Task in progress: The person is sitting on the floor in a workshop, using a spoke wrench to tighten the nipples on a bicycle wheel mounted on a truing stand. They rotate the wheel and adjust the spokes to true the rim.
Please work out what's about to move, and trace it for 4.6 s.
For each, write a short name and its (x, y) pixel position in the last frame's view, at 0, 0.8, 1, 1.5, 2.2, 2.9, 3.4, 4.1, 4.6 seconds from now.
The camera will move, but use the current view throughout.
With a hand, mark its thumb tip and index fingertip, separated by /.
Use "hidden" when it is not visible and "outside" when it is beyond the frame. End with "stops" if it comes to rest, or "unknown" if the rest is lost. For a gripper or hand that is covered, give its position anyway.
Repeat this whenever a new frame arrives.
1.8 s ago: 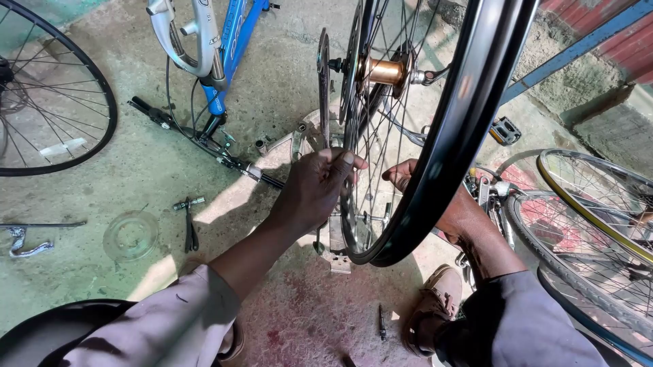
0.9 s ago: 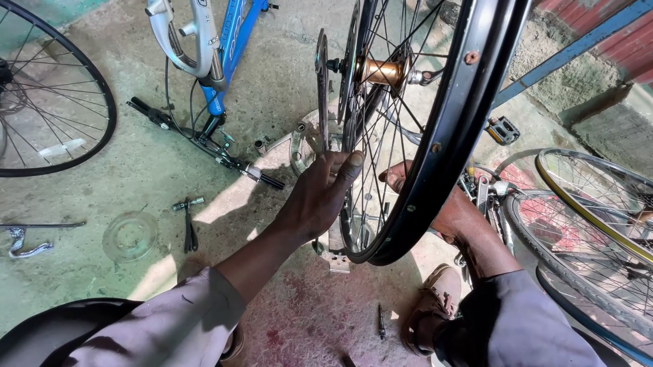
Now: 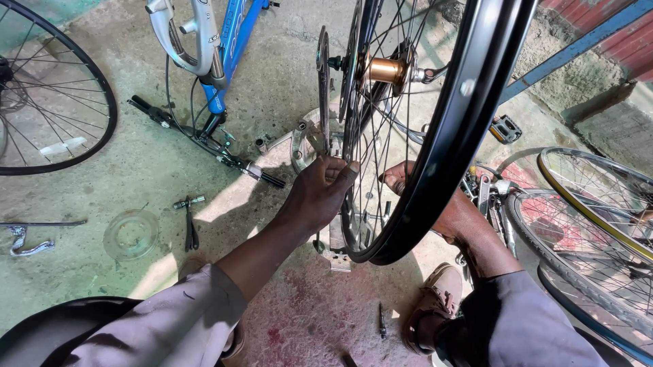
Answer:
left hand: (357, 165)/(342, 172) (354, 149)/(348, 158) (372, 160)/(350, 156) (366, 170)/(339, 163) (342, 160)/(354, 167) (352, 180)/(352, 175) (348, 187)/(352, 185) (363, 165)/(360, 195) (352, 174)/(349, 192)
right hand: (389, 176)/(385, 180) (392, 182)/(386, 184) (391, 180)/(388, 183) (388, 182)/(386, 188) (380, 192)/(386, 193) (387, 198)/(397, 194) (394, 201)/(404, 197) (399, 191)/(405, 189) (397, 194)/(402, 191)

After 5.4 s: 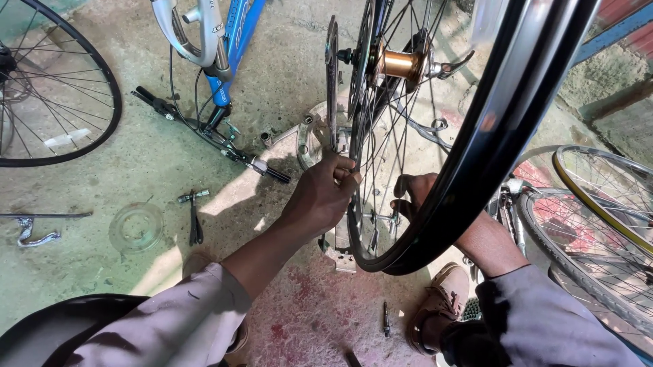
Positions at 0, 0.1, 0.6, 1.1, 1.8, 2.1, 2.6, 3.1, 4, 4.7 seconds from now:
left hand: (352, 178)/(352, 169) (360, 176)/(351, 168) (366, 173)/(359, 175) (360, 184)/(356, 167) (377, 170)/(362, 185) (361, 176)/(353, 165) (348, 173)/(349, 161) (359, 177)/(351, 160) (366, 175)/(356, 174) (387, 160)/(369, 189)
right hand: (406, 196)/(410, 193) (407, 196)/(410, 194) (406, 200)/(409, 198) (407, 203)/(408, 201) (408, 205)/(409, 203) (409, 206)/(410, 203) (414, 210)/(414, 207) (415, 211)/(414, 209) (417, 210)/(414, 208) (436, 235)/(429, 232)

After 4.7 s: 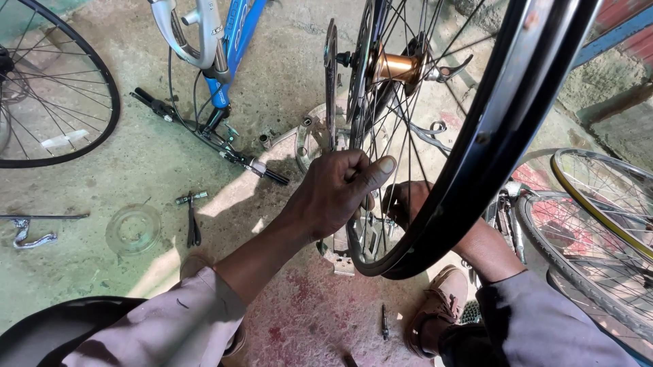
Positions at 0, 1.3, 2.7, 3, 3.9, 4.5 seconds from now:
left hand: (387, 162)/(369, 190) (355, 183)/(354, 171) (351, 201)/(352, 208) (350, 211)/(349, 216) (349, 209)/(345, 205) (351, 228)/(347, 215)
right hand: (435, 237)/(428, 233) (398, 231)/(393, 227) (369, 214)/(360, 205) (367, 216)/(360, 210) (363, 212)/(362, 210) (374, 214)/(368, 207)

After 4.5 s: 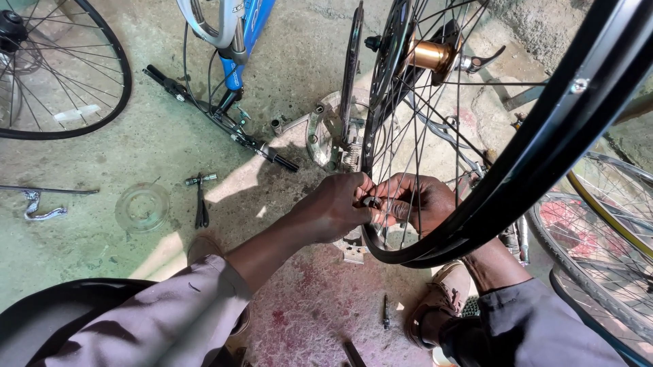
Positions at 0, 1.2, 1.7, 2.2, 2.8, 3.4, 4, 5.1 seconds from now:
small metal spoke wrench: (369, 203) (373, 200) (387, 199) (392, 196) (384, 206) (379, 207) (370, 209) (371, 208)
left hand: (365, 214)/(361, 201) (378, 215)/(363, 202) (366, 184)/(367, 175) (368, 180)/(376, 176) (378, 194)/(373, 174) (378, 195)/(374, 180) (374, 190)/(371, 177) (371, 188)/(373, 184)
right hand: (388, 202)/(382, 194) (373, 200)/(377, 193) (390, 192)/(390, 189) (399, 189)/(399, 191) (378, 187)/(379, 183) (386, 191)/(390, 187) (397, 195)/(399, 191) (382, 205)/(382, 199)

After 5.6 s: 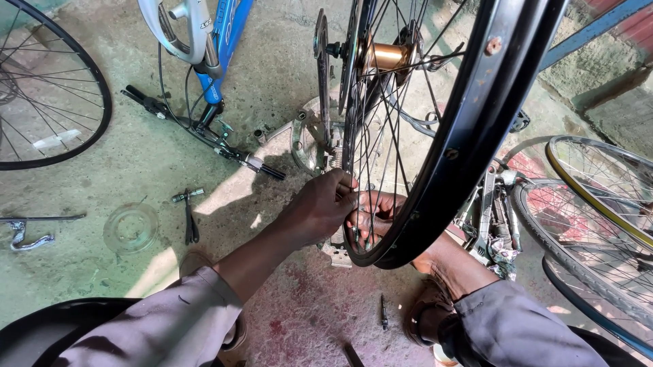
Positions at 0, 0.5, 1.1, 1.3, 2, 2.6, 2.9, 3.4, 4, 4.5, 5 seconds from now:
small metal spoke wrench: (357, 214) (362, 204) (360, 209) (360, 209) (358, 205) (357, 202) (361, 200) (380, 185) (388, 184) (390, 197) (382, 199)
left hand: (349, 193)/(349, 188) (347, 196)/(351, 194) (346, 198)/(348, 196) (343, 199)/(347, 192) (353, 211)/(346, 195) (354, 212)/(347, 193) (348, 183)/(342, 162) (334, 157)/(342, 161) (323, 148)/(336, 162) (329, 158)/(335, 171) (328, 171)/(331, 175)
right hand: (367, 207)/(365, 198) (367, 211)/(369, 196) (354, 204)/(358, 197) (352, 207)/(357, 196) (364, 195)/(363, 191) (372, 190)/(370, 188) (374, 187)/(370, 187) (388, 172)/(381, 170) (396, 170)/(389, 168) (387, 175)/(385, 183) (370, 186)/(386, 210)

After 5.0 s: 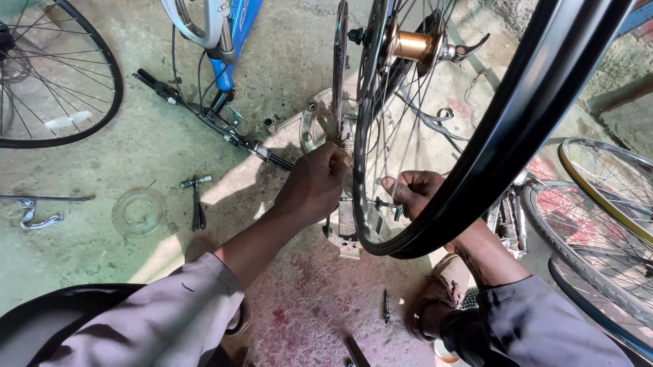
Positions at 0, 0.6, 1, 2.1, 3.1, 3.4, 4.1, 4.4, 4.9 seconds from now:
left hand: (343, 161)/(345, 165) (338, 195)/(343, 184) (338, 213)/(343, 182) (328, 210)/(319, 178) (316, 202)/(316, 179) (315, 200)/(320, 182) (340, 152)/(342, 151) (337, 163)/(337, 158) (329, 197)/(319, 182)
right hand: (386, 178)/(400, 203) (383, 197)/(384, 194) (381, 192)/(379, 199) (379, 195)/(384, 207) (387, 187)/(374, 183) (395, 177)/(394, 163) (413, 189)/(403, 190) (443, 147)/(429, 140) (403, 149)/(392, 143)

